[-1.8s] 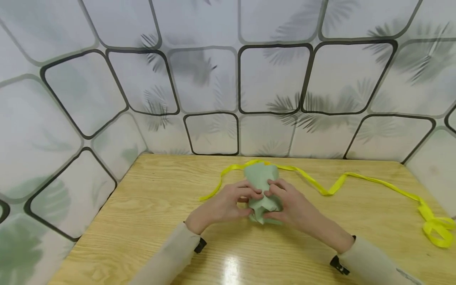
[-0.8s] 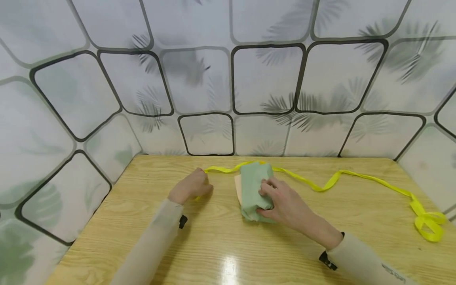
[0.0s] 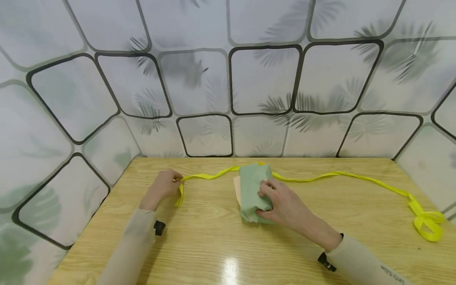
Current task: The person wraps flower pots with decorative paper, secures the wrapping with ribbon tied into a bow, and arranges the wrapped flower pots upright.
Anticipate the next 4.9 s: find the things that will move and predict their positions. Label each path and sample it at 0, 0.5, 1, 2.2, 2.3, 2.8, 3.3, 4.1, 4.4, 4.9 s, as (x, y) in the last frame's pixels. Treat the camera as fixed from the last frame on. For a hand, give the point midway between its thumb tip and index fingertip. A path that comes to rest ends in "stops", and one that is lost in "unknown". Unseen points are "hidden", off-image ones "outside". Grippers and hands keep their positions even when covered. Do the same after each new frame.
yellow ribbon: (313, 179) (305, 177) (295, 176) (279, 173) (278, 172) (277, 172) (277, 172) (236, 168) (208, 178) (208, 178)
left hand: (182, 180) (172, 182) (157, 178) unknown

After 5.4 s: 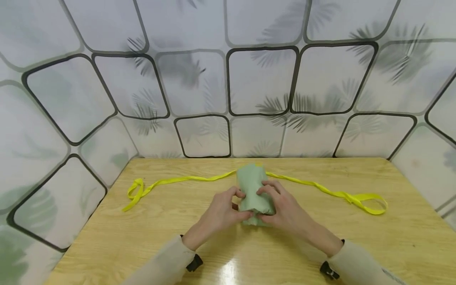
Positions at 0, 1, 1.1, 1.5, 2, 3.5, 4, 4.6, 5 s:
flower pot wrapped in green paper: (254, 194) (251, 169) (250, 168) (251, 168) (250, 168) (250, 185) (253, 183) stops
left hand: (248, 206) (247, 180) (246, 177) (245, 173) (244, 174) (244, 194) (254, 196) stops
right hand: (257, 205) (256, 178) (255, 175) (255, 174) (256, 174) (257, 196) (257, 196) (257, 195) (287, 189)

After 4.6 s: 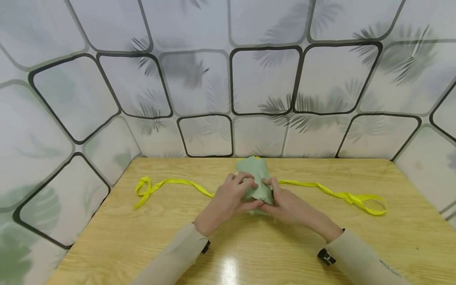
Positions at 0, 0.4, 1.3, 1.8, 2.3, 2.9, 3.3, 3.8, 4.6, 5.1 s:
yellow ribbon: (209, 194) (209, 194) (277, 188) (277, 187) (277, 187) (277, 187) (277, 188) (276, 188) (275, 187) (252, 170)
right hand: (260, 195) (290, 189) (343, 204) (370, 195) unknown

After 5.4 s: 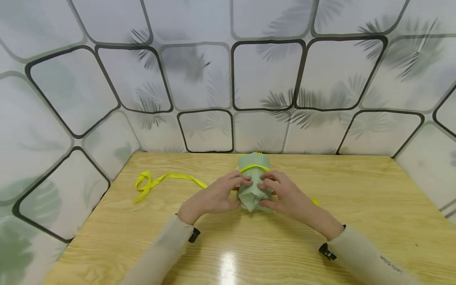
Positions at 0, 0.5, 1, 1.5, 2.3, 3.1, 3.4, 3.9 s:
yellow ribbon: (254, 166) (254, 166) (254, 166) (250, 166) (250, 173) (233, 188) (227, 190) (224, 190)
left hand: (247, 194) (247, 193) (245, 196) (239, 176) (243, 175) (229, 178) (222, 179) (207, 182)

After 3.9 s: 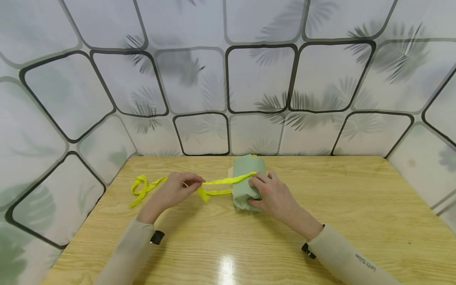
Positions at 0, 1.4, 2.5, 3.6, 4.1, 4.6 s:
left hand: (203, 184) (199, 186) (232, 179) (205, 184) (195, 181) (189, 186)

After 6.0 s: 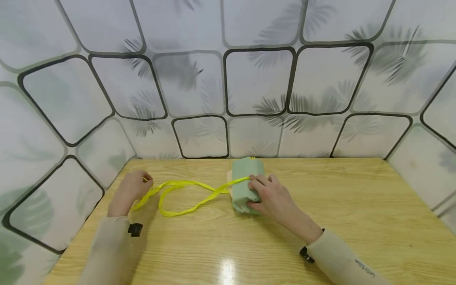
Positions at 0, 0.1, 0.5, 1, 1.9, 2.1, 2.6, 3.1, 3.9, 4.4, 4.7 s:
yellow ribbon: (216, 191) (216, 191) (216, 191) (216, 191) (216, 191) (217, 190) (218, 189) (223, 189) (246, 177) stops
left hand: (153, 183) (148, 184) (147, 188) (166, 157) (210, 163) (223, 159) (231, 165) (236, 173) (243, 179) (244, 193) (245, 194)

